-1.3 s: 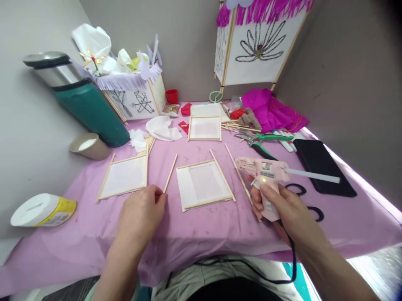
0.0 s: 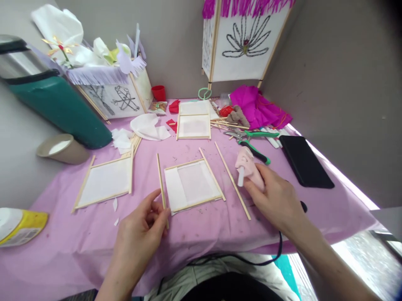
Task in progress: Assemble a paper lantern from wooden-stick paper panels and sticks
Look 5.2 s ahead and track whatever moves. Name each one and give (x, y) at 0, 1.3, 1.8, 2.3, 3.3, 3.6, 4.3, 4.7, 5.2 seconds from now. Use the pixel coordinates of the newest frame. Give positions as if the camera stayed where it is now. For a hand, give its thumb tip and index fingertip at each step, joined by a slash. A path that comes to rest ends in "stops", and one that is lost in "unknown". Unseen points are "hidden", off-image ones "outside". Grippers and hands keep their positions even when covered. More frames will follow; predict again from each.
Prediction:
long wooden stick: (233, 181) (247, 190) (278, 213) (233, 219) (199, 210) stops
left hand: (169, 208)/(161, 190) (169, 203)/(168, 190) (159, 198)/(158, 189) (158, 201)/(153, 200) (167, 224)/(167, 224) (169, 224)/(167, 225) (152, 206)/(151, 211) (154, 204)/(152, 208) (156, 199)/(154, 204)
right hand: (245, 177)/(248, 169) (253, 198)/(250, 197) (291, 225)/(283, 230) (272, 227)/(274, 231) (238, 198)/(233, 203) (238, 197)/(232, 201) stops

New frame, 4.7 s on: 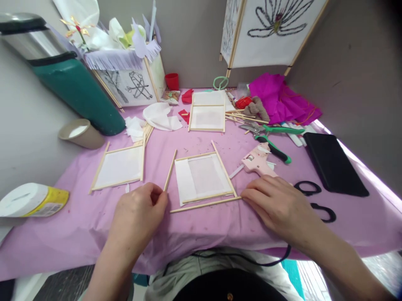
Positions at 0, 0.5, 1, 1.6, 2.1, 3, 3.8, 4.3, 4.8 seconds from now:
short wooden stick: (170, 173) (169, 172) (191, 174) (166, 169) (166, 164) (161, 178) stops
long wooden stick: (207, 205) (206, 204) (215, 204) stops
paper panel with three wooden sticks: (203, 177) (203, 177) (203, 177) (203, 177) (202, 179) (199, 151) (207, 107) (210, 108) (206, 107)
paper panel with four wooden sticks: (207, 118) (207, 118) (207, 118) (207, 118) (207, 118) (207, 118) hidden hidden (204, 108)
left hand: (164, 193)/(162, 197) (166, 188)/(163, 193) (188, 206)/(188, 209) (171, 192)/(168, 178) (174, 181)/(175, 186) (181, 173)/(179, 178) (188, 126)/(189, 118) (193, 120)/(192, 122) (188, 121)/(185, 120)
right hand: (251, 196)/(243, 198) (250, 196)/(242, 197) (195, 167)/(202, 177) (167, 153)/(178, 168) (226, 160)/(225, 161) (230, 142)/(226, 143) (228, 123)/(228, 121) (222, 122)/(225, 121) (225, 124)/(226, 122)

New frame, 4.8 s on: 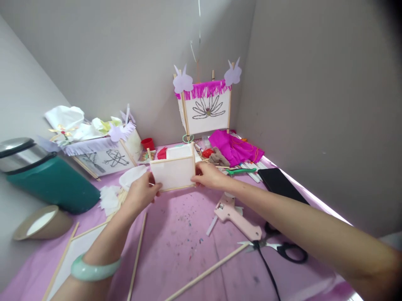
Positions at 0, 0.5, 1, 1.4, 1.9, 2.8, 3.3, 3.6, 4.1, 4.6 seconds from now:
paper panel with three wooden sticks: (173, 172) (172, 184) (172, 187) (173, 187) (179, 194) (169, 196) (168, 195) (170, 193) (170, 190) (168, 189)
paper panel with four wooden sticks: (173, 171) (172, 182) (171, 184) (173, 185) (179, 192) (170, 194) (168, 193) (170, 192) (170, 189) (167, 186)
left hand: (162, 185)/(159, 184) (162, 195)/(158, 199) (156, 187)/(154, 180) (154, 185)/(154, 177) (158, 208)/(164, 199) (153, 195)/(155, 193) (149, 191)/(150, 190) (149, 186)/(149, 184) (150, 182)/(150, 178) (154, 191)/(150, 196)
right hand: (194, 180)/(194, 178) (195, 186)/(193, 186) (194, 182)/(194, 185) (195, 178)/(196, 183) (201, 185)/(196, 188) (194, 180)/(193, 186) (192, 178)/(191, 185) (188, 179)/(187, 181) (188, 180)/(186, 184) (189, 181)/(185, 184)

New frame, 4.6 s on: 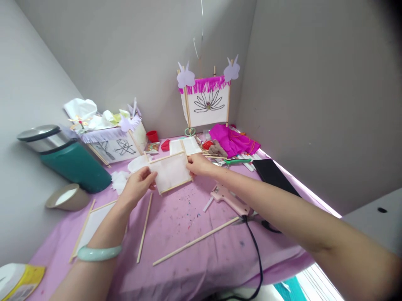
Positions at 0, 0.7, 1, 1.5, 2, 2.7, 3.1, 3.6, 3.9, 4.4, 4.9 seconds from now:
paper panel with three wooden sticks: (171, 172) (170, 173) (169, 174) (167, 174) (166, 174) (169, 177) (170, 181) (175, 183) (170, 187) (175, 188) (181, 201)
paper panel with four wooden sticks: (170, 171) (169, 171) (169, 172) (167, 172) (166, 172) (169, 176) (170, 180) (174, 182) (170, 187) (176, 190) (181, 203)
left hand: (159, 173)/(155, 178) (157, 177)/(157, 180) (157, 178)/(155, 182) (158, 185)/(153, 192) (159, 185)/(154, 191) (146, 175)/(150, 172) (154, 185)/(152, 179) (152, 192)/(152, 191) (147, 178)/(145, 185) (146, 185)/(150, 196) (159, 221)/(156, 243)
right hand: (189, 167)/(186, 170) (187, 165)/(184, 164) (188, 166)/(185, 165) (185, 166)/(184, 166) (186, 169)/(185, 168) (188, 172)/(185, 172) (190, 175)/(187, 173) (191, 179)/(192, 179) (183, 171)/(186, 172) (180, 183)/(184, 183) (182, 183)/(182, 184)

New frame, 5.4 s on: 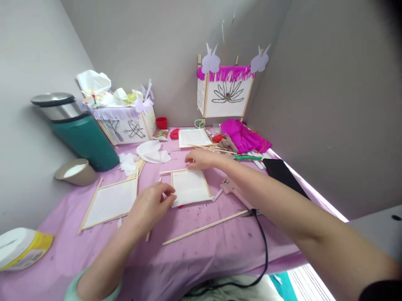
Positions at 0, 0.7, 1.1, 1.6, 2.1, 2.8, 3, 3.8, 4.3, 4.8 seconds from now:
left hand: (174, 195)/(175, 195) (175, 191)/(179, 195) (177, 192)/(180, 195) (178, 191)/(181, 194) (182, 197)/(182, 196) (176, 208)/(186, 202) (176, 207)/(186, 202) (186, 205)/(191, 198) (184, 206)/(191, 198) (179, 205)/(176, 198)
right hand: (190, 167)/(186, 166) (197, 190)/(197, 191) (196, 190)/(195, 193) (195, 189)/(195, 190) (197, 202)/(197, 203) (206, 218)/(200, 203) (220, 206)/(212, 198) (223, 201)/(216, 199) (209, 201)/(210, 194) (218, 202)/(218, 206)

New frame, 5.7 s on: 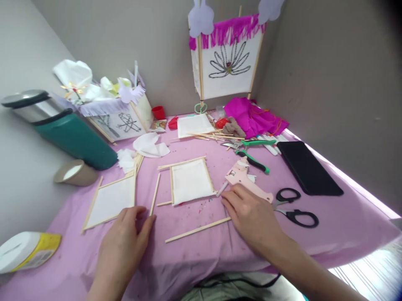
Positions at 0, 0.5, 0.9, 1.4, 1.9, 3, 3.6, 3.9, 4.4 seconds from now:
short wooden stick: (155, 196) (146, 205) (187, 226) (193, 204) (193, 205) (191, 199) stops
left hand: (151, 214)/(146, 212) (133, 229)/(133, 228) (167, 248)/(171, 243) (172, 212)/(171, 212) (170, 211)/(169, 214) (167, 207)/(165, 207) (165, 208)/(164, 208) (166, 209)/(164, 207) (169, 205)/(167, 205)
right hand: (228, 199)/(225, 202) (227, 202)/(224, 206) (220, 221)/(213, 200) (225, 196)/(221, 197) (224, 197)/(221, 193) (224, 192)/(218, 190) (225, 193)/(220, 197) stops

